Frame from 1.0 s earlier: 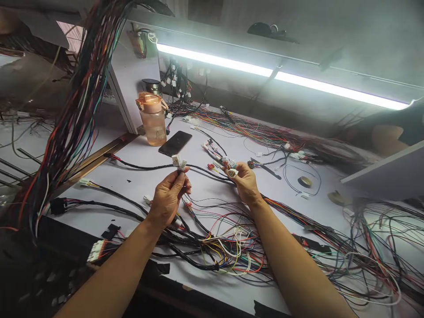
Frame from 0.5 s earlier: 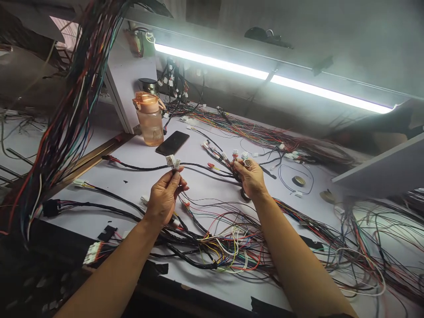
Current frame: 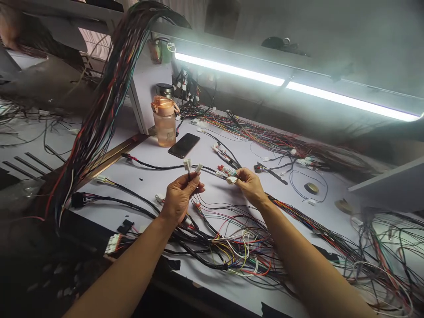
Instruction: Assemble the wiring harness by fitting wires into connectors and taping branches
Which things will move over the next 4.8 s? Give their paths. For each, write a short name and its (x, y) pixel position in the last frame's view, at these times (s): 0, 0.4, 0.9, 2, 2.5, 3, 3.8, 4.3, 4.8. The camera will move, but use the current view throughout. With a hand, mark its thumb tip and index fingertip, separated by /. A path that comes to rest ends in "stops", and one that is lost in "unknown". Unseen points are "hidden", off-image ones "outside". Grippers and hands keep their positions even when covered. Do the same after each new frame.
multicolored wire branch with white connectors: (189, 171) (195, 177) (192, 175) (181, 169) (170, 173) (134, 245) (187, 207) (194, 212) (204, 207)
small white connector on thin wires: (198, 169) (206, 175) (202, 170) (190, 160) (267, 120) (189, 168) stops
black taped harness with white and red connectors: (231, 177) (223, 179) (221, 178) (201, 181) (221, 181) stops
left hand: (201, 179)/(199, 175) (206, 184)/(204, 180) (203, 181)/(201, 176) (197, 175)/(194, 170) (188, 178)/(189, 178) (155, 244)/(158, 237) (174, 223)/(173, 217) (189, 209)/(189, 194) (201, 199)/(206, 195)
right hand: (231, 179)/(235, 177) (228, 183)/(226, 179) (229, 185)/(229, 177) (198, 192)/(197, 185) (277, 153)/(268, 161) (201, 190)/(198, 185) (197, 221)/(196, 232) (204, 223)/(201, 232) (210, 220)/(206, 233)

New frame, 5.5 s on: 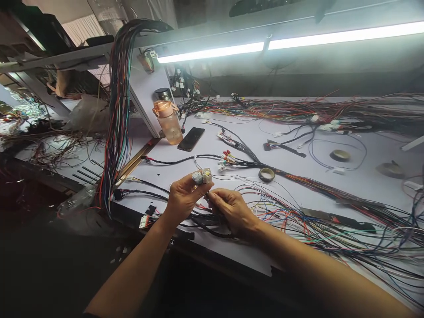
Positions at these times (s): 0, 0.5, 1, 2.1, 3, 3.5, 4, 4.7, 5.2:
multicolored wire branch with white connectors: (204, 184) (203, 184) (205, 170) (203, 168) (202, 169) (203, 170) (210, 181) (203, 171) (210, 173)
black taped harness with white and red connectors: (224, 164) (224, 164) (224, 164) (242, 147) (248, 143) (248, 148) (248, 156) (229, 155) (227, 159)
left hand: (211, 186)/(208, 174) (211, 194)/(217, 184) (214, 178)/(217, 179) (211, 170)/(213, 174) (211, 171)/(212, 174) (213, 173)/(216, 176) (216, 182)/(219, 180) (213, 173)/(215, 177) (216, 181)/(221, 177)
right hand: (210, 194)/(211, 208) (211, 192)/(211, 206) (214, 188)/(213, 199) (243, 153)/(245, 155) (244, 153)/(245, 154) (245, 155)/(246, 158) (245, 161)/(246, 159) (235, 159)/(235, 151) (202, 173)/(204, 176)

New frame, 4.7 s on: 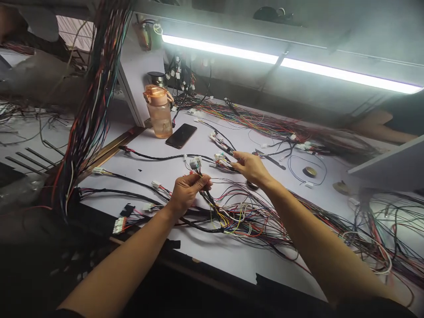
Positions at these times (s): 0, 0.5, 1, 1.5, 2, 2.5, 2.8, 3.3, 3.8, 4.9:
multicolored wire branch with white connectors: (199, 174) (208, 177) (215, 175) (220, 174) (212, 172) (218, 175) (218, 174) (219, 173) (221, 177) (214, 176)
black tape roll: (252, 185) (252, 185) (252, 185) (256, 182) (248, 180) (231, 183) (229, 183) (234, 186) (227, 187) (229, 189)
left hand: (211, 177)/(211, 182) (214, 187)/(218, 182) (216, 183)/(219, 187) (224, 181)/(224, 185) (216, 180)/(218, 184) (221, 185)/(224, 189) (219, 182)/(223, 187) (221, 183)/(223, 187) (224, 191)/(225, 194) (224, 188)/(219, 189)
right hand: (229, 164)/(229, 156) (200, 176)/(200, 180) (208, 173)/(206, 176) (264, 183)/(257, 180) (258, 179)/(249, 186) (241, 180)/(231, 184) (236, 183)/(231, 182) (235, 190)/(233, 192) (230, 186)/(235, 196) (232, 190)/(232, 196)

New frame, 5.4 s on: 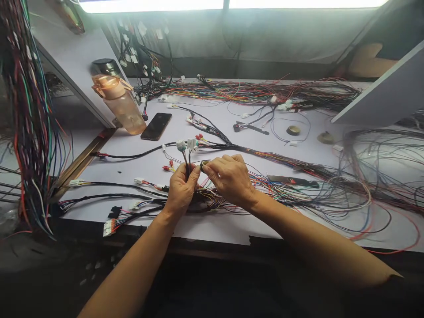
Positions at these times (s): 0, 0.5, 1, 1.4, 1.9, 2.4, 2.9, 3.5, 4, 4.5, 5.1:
black tape roll: (204, 166) (202, 166) (204, 165) (209, 165) (204, 167) (206, 166) (219, 171) (211, 177) (211, 164) (198, 125) (195, 132)
left hand: (200, 167)/(197, 172) (200, 167)/(195, 173) (200, 165)/(192, 170) (196, 162)/(191, 171) (197, 165)/(191, 172) (196, 163)/(190, 169) (203, 178)/(199, 164) (202, 171)/(198, 172) (191, 164)/(197, 164) (188, 157)/(208, 166) (188, 155)/(202, 176)
right hand: (204, 168)/(209, 174) (202, 166)/(208, 171) (205, 166)/(209, 171) (208, 170)/(207, 169) (208, 170)/(210, 174) (210, 172)/(208, 163) (213, 155)/(211, 159) (208, 161)/(207, 168) (209, 174)/(209, 173) (196, 135)/(197, 135) (192, 147)/(191, 141)

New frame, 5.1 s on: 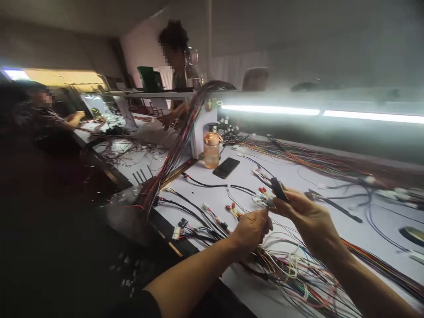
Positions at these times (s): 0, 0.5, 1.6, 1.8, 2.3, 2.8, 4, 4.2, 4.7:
multicolored wire branch with white connectors: (267, 208) (269, 211) (267, 210) (267, 208) (267, 208) (271, 210) (292, 233) (293, 230) (280, 214)
black tape roll: (279, 190) (284, 197) (277, 221) (274, 223) (272, 224) (273, 228) (276, 222) (276, 217) (270, 225)
left hand: (265, 205)/(270, 229) (268, 213)/(272, 226) (263, 211)/(264, 218) (264, 213)/(264, 219) (265, 215)/(267, 227) (264, 214)/(265, 231) (278, 232)/(270, 232) (279, 231)/(268, 231) (275, 226)/(270, 219)
right hand: (275, 202)/(270, 194) (274, 204)/(271, 198) (273, 226)/(285, 238) (271, 228)/(282, 241) (267, 228)/(276, 238) (266, 228)/(277, 242) (281, 230)/(281, 228) (282, 214)/(274, 220) (271, 235)/(268, 232)

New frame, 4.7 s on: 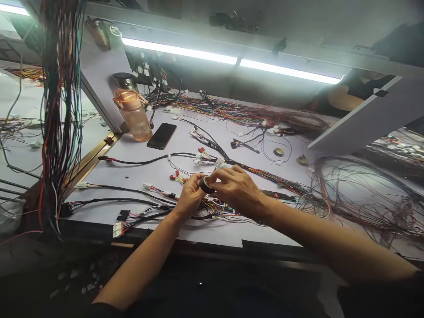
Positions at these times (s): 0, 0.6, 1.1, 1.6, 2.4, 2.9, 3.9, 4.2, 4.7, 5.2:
multicolored wire branch with white connectors: (215, 171) (212, 170) (206, 171) (207, 174) (197, 170) (212, 177) (198, 165) (191, 165) (190, 170) (194, 184)
black tape roll: (207, 185) (215, 183) (212, 178) (213, 180) (214, 184) (203, 186) (195, 187) (208, 189) (207, 186) (202, 180)
left hand: (212, 183)/(208, 178) (214, 178)/(215, 171) (211, 176)/(210, 175) (212, 179)/(211, 176) (204, 173)/(202, 174) (215, 182)/(212, 183) (206, 164)/(200, 170) (199, 164)/(195, 167) (203, 182)/(202, 184) (206, 188)/(207, 187)
right hand: (209, 193)/(207, 190) (212, 192)/(215, 195) (212, 185)/(214, 189) (202, 184)/(196, 180) (212, 180)/(208, 178) (198, 186)/(196, 188) (195, 188)/(190, 186) (210, 183)/(206, 181) (207, 185)/(205, 182) (199, 183)/(197, 181)

